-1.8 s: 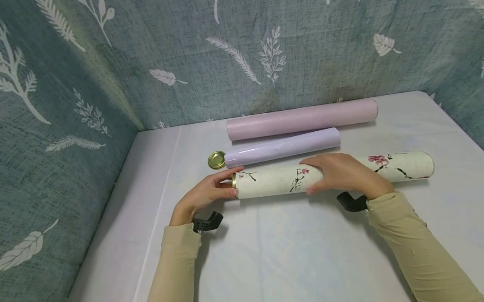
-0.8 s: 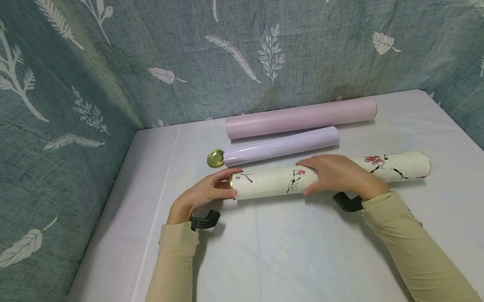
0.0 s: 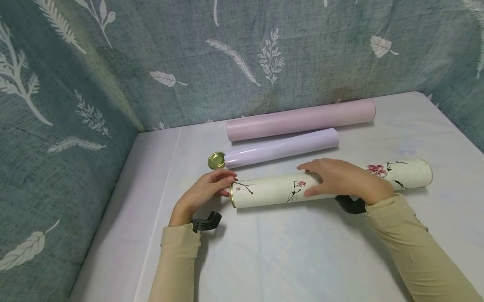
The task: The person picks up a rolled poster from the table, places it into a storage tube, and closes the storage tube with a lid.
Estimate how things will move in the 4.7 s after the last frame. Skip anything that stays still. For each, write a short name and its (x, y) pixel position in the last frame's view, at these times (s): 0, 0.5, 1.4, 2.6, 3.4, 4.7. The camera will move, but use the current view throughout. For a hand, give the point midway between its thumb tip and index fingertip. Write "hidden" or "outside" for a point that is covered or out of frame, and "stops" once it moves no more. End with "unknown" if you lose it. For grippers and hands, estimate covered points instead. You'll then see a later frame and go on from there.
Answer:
pink storage tube: (302, 121) (302, 121) (302, 121) (304, 122) (333, 131) (348, 143)
rolled lavender-white poster: (283, 148) (283, 148) (282, 159) (277, 162) (267, 162) (243, 165)
left hand: (228, 178) (220, 164) (223, 172) (217, 164) (209, 160) (189, 160)
right hand: (294, 182) (298, 172) (290, 118) (292, 128) (326, 132) (337, 143)

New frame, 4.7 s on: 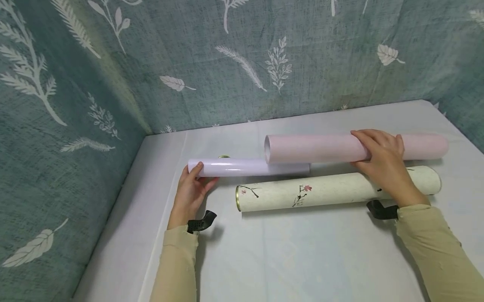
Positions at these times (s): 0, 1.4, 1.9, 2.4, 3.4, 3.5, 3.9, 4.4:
rolled lavender-white poster: (250, 168) (204, 158) (206, 158) (215, 159) (219, 160) (221, 160) (226, 159) (229, 158)
left hand: (195, 162) (152, 167) (154, 168) (159, 167) (167, 161) (169, 161) (174, 161) (178, 158)

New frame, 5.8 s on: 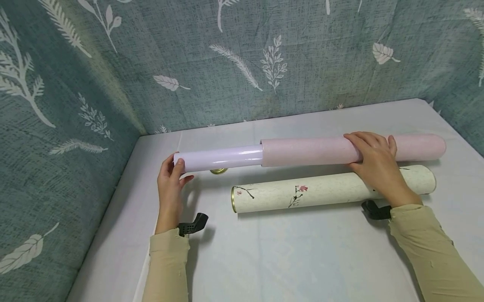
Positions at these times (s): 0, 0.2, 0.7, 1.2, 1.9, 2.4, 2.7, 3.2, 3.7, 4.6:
rolled lavender-white poster: (233, 158) (235, 158) (240, 157) (245, 157) (248, 158) (253, 158) stops
left hand: (175, 156) (176, 156) (181, 156) (185, 155) (187, 158) (192, 158) (195, 158) (196, 158) (203, 157) (211, 158)

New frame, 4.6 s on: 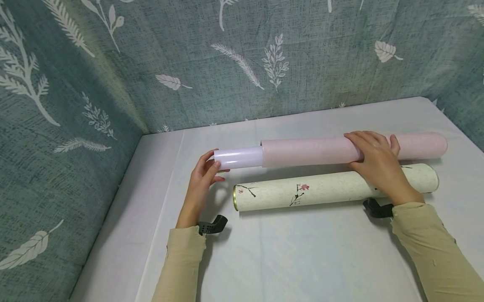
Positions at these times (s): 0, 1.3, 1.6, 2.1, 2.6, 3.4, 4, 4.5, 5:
left hand: (213, 156) (224, 157) (226, 163) (228, 162) (236, 165) (246, 168) (254, 171) stops

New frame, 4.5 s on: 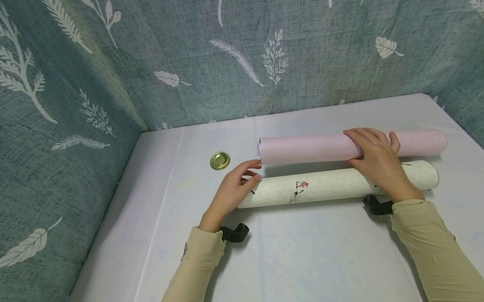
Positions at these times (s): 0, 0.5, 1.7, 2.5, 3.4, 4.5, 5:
round gold metal lid: (220, 160) (220, 160) (221, 159) (225, 168) (221, 173) (220, 171) (221, 165)
left hand: (255, 169) (255, 169) (223, 168) (224, 177) (219, 167) (219, 177) (219, 160)

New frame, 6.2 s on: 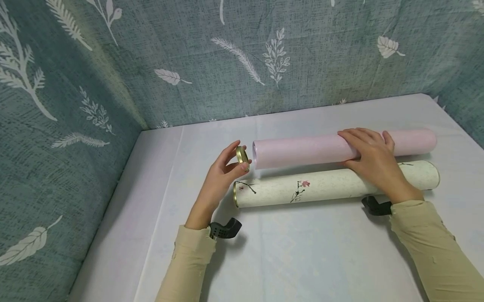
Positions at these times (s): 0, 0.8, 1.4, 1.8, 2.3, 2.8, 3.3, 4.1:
pink storage tube: (345, 148) (343, 148) (341, 148) (341, 148) (341, 149) (340, 149) (340, 149) (326, 145)
round gold metal lid: (242, 156) (248, 157) (252, 157) (249, 156) (251, 157) (251, 159) (251, 160) (237, 152)
left hand: (237, 153) (245, 156) (248, 155) (247, 154) (249, 155) (252, 158) (252, 157) (236, 160)

